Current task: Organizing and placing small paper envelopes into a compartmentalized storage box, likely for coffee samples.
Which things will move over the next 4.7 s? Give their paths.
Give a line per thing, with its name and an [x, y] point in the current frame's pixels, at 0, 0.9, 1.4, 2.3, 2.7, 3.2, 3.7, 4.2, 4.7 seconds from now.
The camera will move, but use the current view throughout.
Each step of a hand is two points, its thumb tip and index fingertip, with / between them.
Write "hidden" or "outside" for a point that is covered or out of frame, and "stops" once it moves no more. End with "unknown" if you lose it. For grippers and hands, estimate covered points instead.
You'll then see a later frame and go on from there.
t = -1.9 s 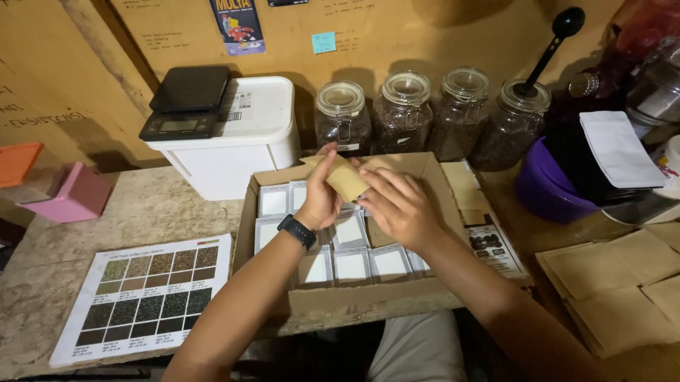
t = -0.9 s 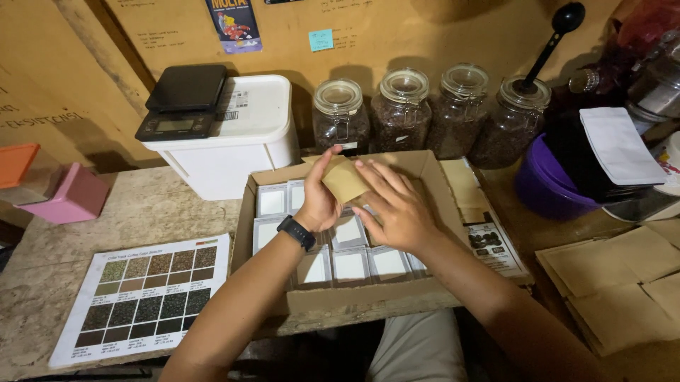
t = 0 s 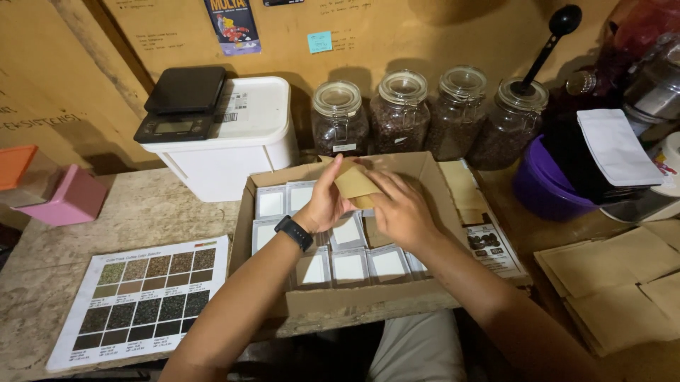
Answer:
kraft paper envelope: [353, 180] [360, 197] [366, 192] [378, 223] [372, 213] [381, 227] [372, 241] [378, 223] [384, 226]
left hand: [342, 157]/[366, 159] [363, 213]/[361, 198] [382, 210]/[374, 200] [376, 214]/[373, 210] [358, 218]/[357, 223] [368, 227]/[369, 230] [354, 222]/[357, 230] [378, 232]/[366, 222] [390, 239]/[377, 231]
right hand: [377, 200]/[372, 198] [382, 199]/[375, 189] [385, 195]/[391, 197] [396, 207]/[395, 228] [384, 231]/[385, 220] [382, 225]/[384, 221] [374, 249]/[373, 235] [395, 227]/[395, 220] [399, 216]/[395, 216]

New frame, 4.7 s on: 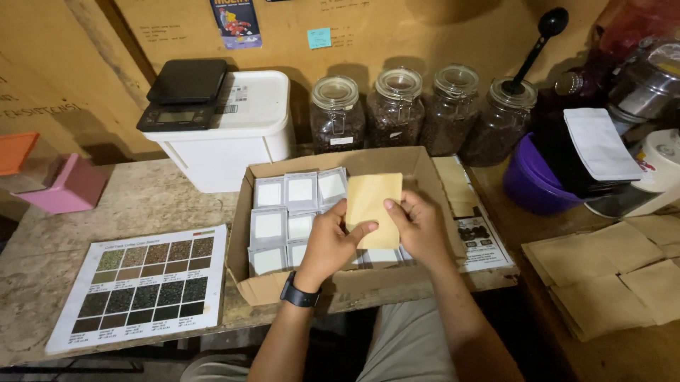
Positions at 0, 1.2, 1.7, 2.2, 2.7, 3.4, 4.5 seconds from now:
kraft paper envelope: [375, 209] [421, 205] [556, 189] outside outside outside outside
left hand: [380, 220]/[368, 213] [357, 206]/[363, 217] [370, 215]/[368, 223] [373, 224]/[367, 226] [374, 223]/[368, 225] [375, 229]/[369, 225] [393, 248]/[386, 241]
right hand: [390, 201]/[386, 202] [379, 219]/[381, 213] [462, 193]/[454, 190] outside [652, 350]/outside outside [468, 198]/[456, 193]

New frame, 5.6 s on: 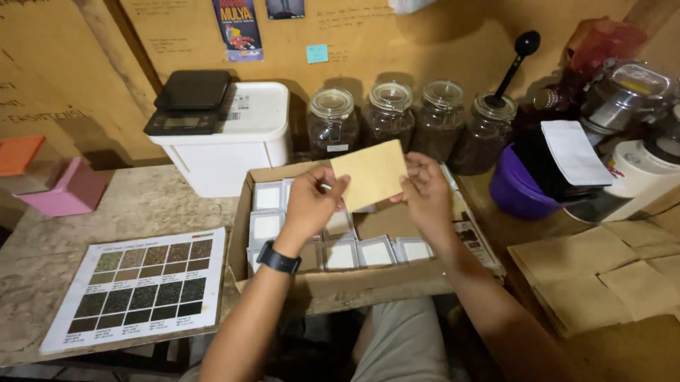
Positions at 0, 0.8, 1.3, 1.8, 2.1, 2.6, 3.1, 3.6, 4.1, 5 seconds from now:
kraft paper envelope: [370, 175] [344, 174] [339, 178] [344, 184] [332, 174] [333, 173] [332, 157] [326, 171] [335, 172] [313, 162]
left hand: [344, 178]/[342, 181] [352, 170]/[348, 175] [351, 177]/[347, 180] [349, 184]/[348, 184] [343, 180]/[343, 182] [345, 179]/[342, 184] [319, 150]/[324, 147] [329, 165]/[316, 141] [346, 174]/[324, 137] [313, 147]/[287, 140]
right hand: [404, 180]/[413, 155] [353, 175]/[351, 165] [350, 180]/[347, 168] [358, 184]/[359, 171] [353, 182]/[348, 178] [356, 183]/[350, 173] [360, 176]/[353, 176] [339, 204]/[341, 198] [330, 222]/[331, 187] [362, 184]/[357, 183]

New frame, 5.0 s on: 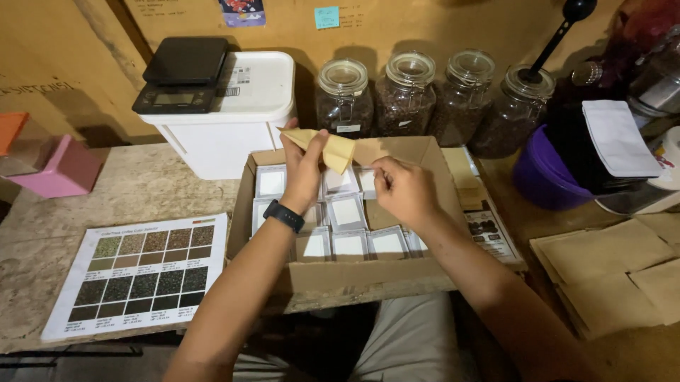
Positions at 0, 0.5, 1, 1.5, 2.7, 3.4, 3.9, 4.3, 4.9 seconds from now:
kraft paper envelope: [324, 147] [323, 148] [325, 149] [324, 148] [330, 150] [340, 157] [357, 137] [339, 154] [340, 151]
white drip coffee sachet: [368, 180] [368, 184] [364, 183] [377, 157] [381, 173] [387, 174] [405, 155] [375, 176] [375, 172]
left hand: [324, 131]/[295, 121] [321, 130]/[294, 121] [322, 129]/[296, 120] [320, 129]/[293, 121] [340, 145]/[306, 115] [358, 161]/[314, 119] [354, 144]/[308, 123] [342, 137]/[325, 130] [331, 133]/[328, 130]
right hand: [378, 173]/[373, 172] [371, 196]/[364, 183] [369, 193]/[367, 187] [387, 150]/[389, 141] [387, 170]/[378, 157] [383, 171]/[383, 150] [395, 163]/[408, 146] [379, 177]/[376, 171] [374, 172]/[371, 165]

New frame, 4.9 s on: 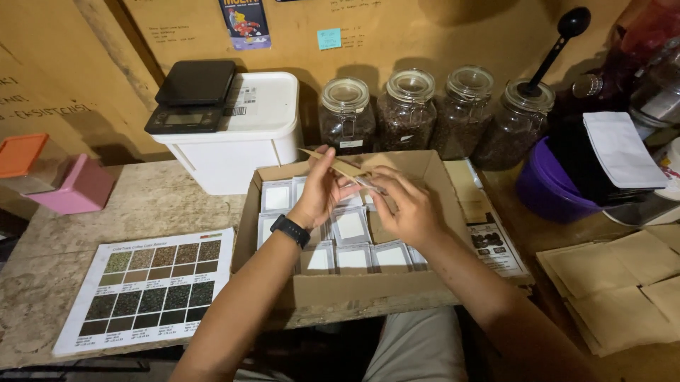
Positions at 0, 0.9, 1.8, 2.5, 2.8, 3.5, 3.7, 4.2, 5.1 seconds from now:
kraft paper envelope: [340, 167] [351, 174] [375, 178] [365, 187] [371, 182] [369, 169] [373, 171] [371, 191] [468, 134]
left hand: [331, 149]/[329, 145] [345, 158]/[357, 152] [375, 185]/[371, 179] [367, 175]/[366, 181] [376, 182]/[369, 179] [374, 181]/[368, 171] [378, 190]/[372, 178] [378, 184]/[374, 185] [364, 185]/[361, 183]
right hand: [372, 187]/[369, 180] [377, 197]/[372, 193] [381, 184]/[398, 165] [369, 188]/[388, 187] [379, 182]/[388, 180] [381, 186]/[386, 175] [395, 176]/[391, 182] [387, 170]/[395, 192] [481, 171]/[471, 167]

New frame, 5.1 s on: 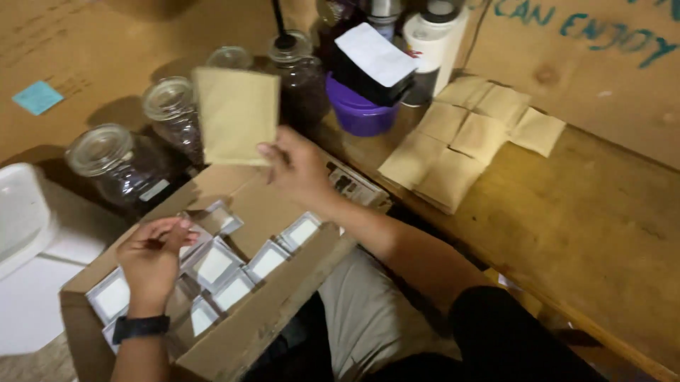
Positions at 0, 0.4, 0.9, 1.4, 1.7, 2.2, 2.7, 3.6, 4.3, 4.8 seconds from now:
kraft paper envelope: [238, 116] [511, 79] [542, 125] [537, 131] [536, 130] [537, 129] [534, 126] [505, 139] [505, 139] hidden
kraft paper envelope: [285, 153] [285, 153] [285, 153] [285, 153] [285, 153] [285, 153] [285, 153] [283, 152] [238, 145] [188, 202]
left hand: [186, 222]/[182, 222] [200, 223]/[196, 225] [201, 228]/[198, 230] [203, 231]/[199, 230] [204, 233]/[200, 231] [206, 230]/[207, 227] [208, 228]/[209, 227] [206, 234]/[206, 226] [191, 222]/[189, 217] [168, 218]/[169, 222]
right hand: [264, 145]/[259, 144] [513, 109]/[525, 104] [549, 140]/[564, 129] [553, 145]/[552, 137] [555, 144]/[558, 140] [557, 146]/[549, 148] [552, 139]/[558, 128] [298, 172]/[290, 169] [264, 131]/[258, 118] [193, 179]/[199, 174]

